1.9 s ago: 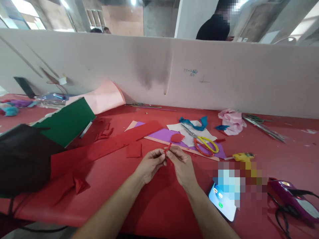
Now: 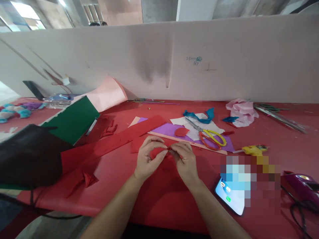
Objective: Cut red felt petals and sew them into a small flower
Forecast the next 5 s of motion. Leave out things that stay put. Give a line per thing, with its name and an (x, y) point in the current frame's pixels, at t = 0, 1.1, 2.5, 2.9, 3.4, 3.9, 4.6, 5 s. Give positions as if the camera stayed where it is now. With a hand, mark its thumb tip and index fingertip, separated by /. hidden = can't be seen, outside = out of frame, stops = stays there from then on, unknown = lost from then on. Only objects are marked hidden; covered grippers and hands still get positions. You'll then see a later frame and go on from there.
thin red stem: (168, 149) (170, 151) (168, 150) (172, 145) (165, 149) (165, 143) (153, 136) (156, 138)
left hand: (165, 152)/(168, 148) (170, 153)/(172, 149) (172, 156)/(168, 141) (172, 154)/(171, 145) (170, 153)/(168, 144) (168, 150)/(163, 141) (157, 141)/(156, 142) (159, 142)/(159, 142)
right hand: (171, 149)/(167, 150) (170, 152)/(164, 150) (170, 151)/(166, 151) (172, 147)/(169, 147) (171, 148)/(169, 151) (183, 142)/(175, 143) (168, 151)/(171, 151) (166, 149)/(170, 146)

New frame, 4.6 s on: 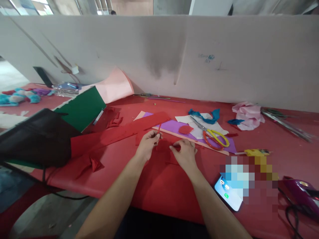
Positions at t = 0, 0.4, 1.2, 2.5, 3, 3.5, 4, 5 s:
thin red stem: (159, 130) (162, 132) (159, 129) (167, 132) (170, 134) (170, 134) stops
red felt petal: (176, 148) (173, 145) (175, 157) stops
red felt petal: (185, 129) (185, 129) (182, 129) (174, 135) (176, 136) stops
left hand: (162, 135)/(161, 136) (164, 135)/(164, 136) (161, 132)/(161, 134) (167, 136)/(167, 135) (169, 138)/(168, 137) (171, 139)/(171, 137) (170, 139)/(172, 137) (171, 141)/(170, 140)
right hand: (171, 146)/(174, 147) (170, 143)/(173, 141) (185, 132)/(185, 132) (172, 137)/(172, 134) (170, 137)/(170, 134) (172, 137)/(171, 134) (172, 137)/(172, 136) (173, 138)/(172, 137)

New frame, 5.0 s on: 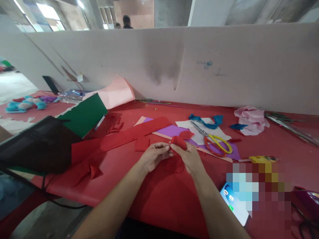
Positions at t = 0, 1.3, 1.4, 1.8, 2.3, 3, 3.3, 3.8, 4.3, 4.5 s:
red felt petal: (178, 143) (177, 143) (177, 143) (177, 144) (176, 144) (175, 143) (175, 143) (175, 141) (171, 141) (170, 140)
left hand: (170, 148)/(170, 147) (171, 146)/(170, 145) (171, 146)/(170, 146) (170, 147)/(169, 146) (171, 147)/(169, 146) (171, 148)/(167, 147) (171, 148)/(167, 147) (170, 146)/(169, 143) (167, 144)/(166, 142) (166, 142)/(164, 141)
right hand: (172, 145)/(171, 144) (171, 146)/(171, 146) (171, 146)/(171, 146) (170, 146)/(170, 144) (170, 146)/(169, 143) (170, 146)/(169, 144) (171, 146)/(169, 143) (172, 144)/(170, 141) (167, 149)/(169, 141) (163, 150)/(164, 146)

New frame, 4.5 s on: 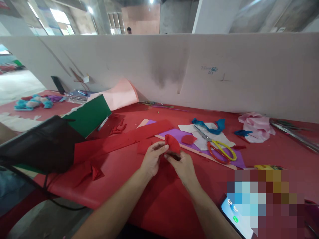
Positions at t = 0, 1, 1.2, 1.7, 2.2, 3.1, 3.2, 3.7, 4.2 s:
red felt petal: (172, 144) (173, 146) (175, 146) (179, 148) (181, 147) (180, 148) (179, 148) stops
left hand: (169, 147)/(167, 145) (169, 148)/(168, 145) (171, 149)/(169, 147) (175, 152)/(176, 149) (174, 151)/(175, 151) (175, 152)/(175, 150) (176, 151)/(174, 150) (174, 152)/(173, 150) (174, 152)/(171, 150)
right hand: (166, 155)/(166, 150) (167, 155)/(169, 148) (171, 150)/(172, 144) (176, 149)/(174, 149) (177, 148)/(176, 149) (177, 150)/(174, 150) (176, 150)/(174, 150) (175, 150)/(173, 151) (174, 151)/(171, 149)

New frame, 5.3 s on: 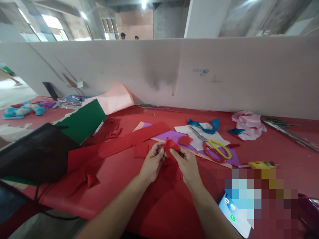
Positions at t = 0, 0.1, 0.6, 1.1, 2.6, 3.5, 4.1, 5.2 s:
left hand: (166, 149)/(165, 145) (166, 149)/(165, 145) (166, 150)/(166, 147) (168, 151)/(169, 148) (170, 153)/(172, 150) (169, 153)/(170, 152) (170, 154)/(168, 153) (172, 156)/(174, 154)

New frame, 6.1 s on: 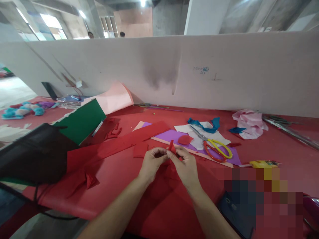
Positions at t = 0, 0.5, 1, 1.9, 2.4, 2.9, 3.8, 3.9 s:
red felt petal: (172, 147) (172, 146) (170, 148) (165, 148) (167, 150) (165, 149) (168, 153) (169, 159)
left hand: (171, 155)/(169, 154) (171, 155)/(173, 153) (169, 155)/(167, 156) (165, 152)/(165, 149) (167, 153)/(167, 150) (163, 148)/(165, 145) stops
right hand: (170, 151)/(169, 158) (171, 151)/(169, 154) (167, 152)/(165, 152) (166, 152)/(165, 153) (166, 152)/(165, 151) (166, 151)/(165, 154) (167, 153)/(167, 153) (168, 152)/(168, 151)

